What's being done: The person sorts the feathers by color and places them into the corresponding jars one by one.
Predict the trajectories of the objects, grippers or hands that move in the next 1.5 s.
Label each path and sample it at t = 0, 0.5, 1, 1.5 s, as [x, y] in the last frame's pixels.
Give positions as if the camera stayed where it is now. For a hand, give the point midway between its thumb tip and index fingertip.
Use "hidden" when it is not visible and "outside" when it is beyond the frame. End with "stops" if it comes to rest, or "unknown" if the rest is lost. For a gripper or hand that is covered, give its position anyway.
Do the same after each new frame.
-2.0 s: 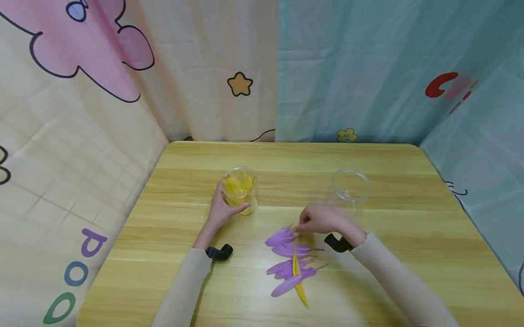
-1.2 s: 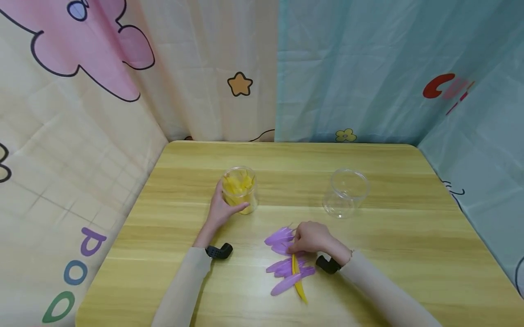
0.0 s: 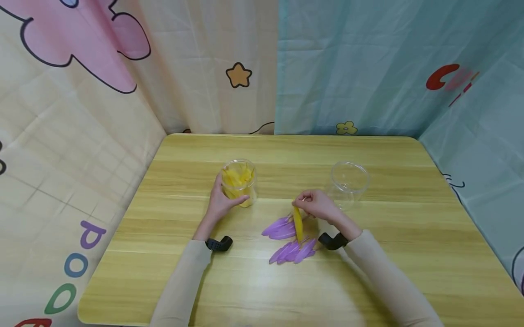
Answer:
yellow feather: [298, 224] [287, 177] [256, 161] [244, 176]
right hand: [293, 206] [291, 164] [262, 148] [243, 161]

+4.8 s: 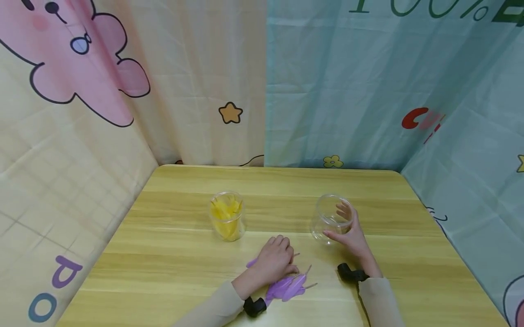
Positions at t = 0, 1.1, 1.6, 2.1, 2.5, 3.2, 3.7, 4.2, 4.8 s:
purple feather: hidden [298, 229] [327, 199] [325, 226] stops
purple feather: hidden hidden hidden hidden hidden hidden [289, 228] [326, 198] [325, 218]
left hand: [292, 269] [308, 200] [330, 168] [304, 195] [290, 255] [295, 250] [307, 204] [332, 174] [303, 197]

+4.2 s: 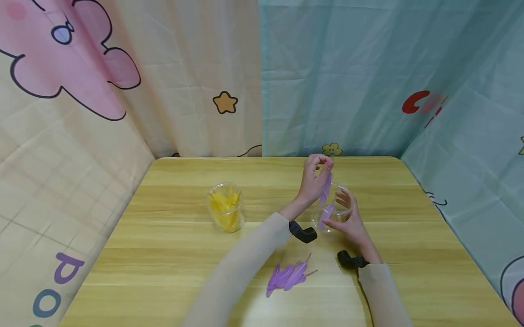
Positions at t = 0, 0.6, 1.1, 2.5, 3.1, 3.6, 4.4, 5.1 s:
purple feather: [326, 188] [325, 208] [325, 208] [325, 208] hidden hidden hidden hidden
purple feather: hidden hidden hidden [302, 202] [322, 217] stops
purple feather: hidden hidden hidden [266, 262] [266, 262] [266, 262] [267, 261] [271, 242]
purple feather: hidden hidden hidden [268, 264] [268, 264] [268, 264] [269, 263] [275, 243]
left hand: [332, 164] [302, 188] [280, 239] [308, 182] [336, 175] [299, 200] [277, 252] [288, 230]

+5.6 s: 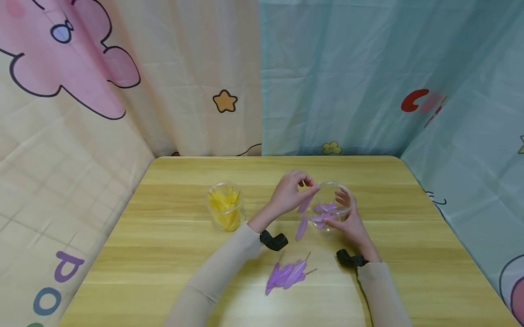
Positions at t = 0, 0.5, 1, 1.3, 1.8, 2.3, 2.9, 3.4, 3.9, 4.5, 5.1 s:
purple feather: [305, 202] [323, 186] [325, 210] hidden hidden hidden hidden hidden hidden hidden hidden
purple feather: [302, 227] [305, 228] [305, 228] [305, 228] [305, 228] [292, 228] [298, 210] [303, 194] [330, 186] [325, 212] hidden
left hand: [315, 190] [328, 172] [322, 176] [307, 181] [306, 215] [301, 216] [298, 213] [309, 174] [334, 170] [296, 220] [283, 262]

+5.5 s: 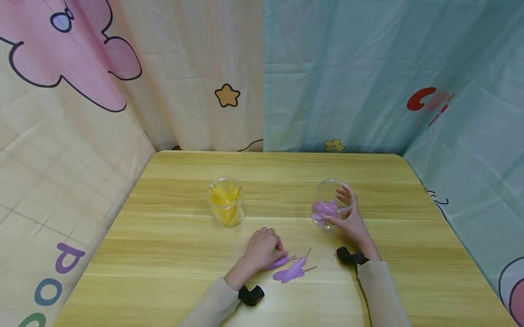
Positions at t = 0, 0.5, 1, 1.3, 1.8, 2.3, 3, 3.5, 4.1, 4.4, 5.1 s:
purple feather: [272, 263] [272, 249] [273, 235] [298, 199] [318, 196] [283, 225] [267, 261] [272, 244] [328, 186] [328, 210] hidden
purple feather: hidden hidden [287, 224] [301, 193] [324, 185] [297, 210] [289, 231] stops
left hand: [282, 257] [282, 253] [287, 216] [308, 181] [327, 177] [296, 208] [278, 239] [285, 223] [330, 174] [329, 192] [278, 241]

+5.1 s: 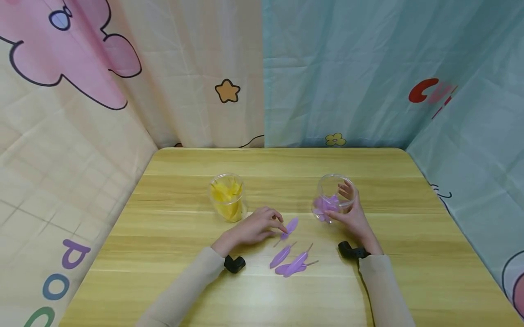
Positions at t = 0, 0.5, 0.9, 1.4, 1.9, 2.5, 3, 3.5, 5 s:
purple feather: [289, 228] [284, 232] [297, 217] [314, 196] [332, 174] [328, 207] hidden hidden hidden
left hand: [280, 236] [285, 245] [288, 241] [299, 210] [337, 165] [322, 180] [294, 246] [292, 254] [306, 191]

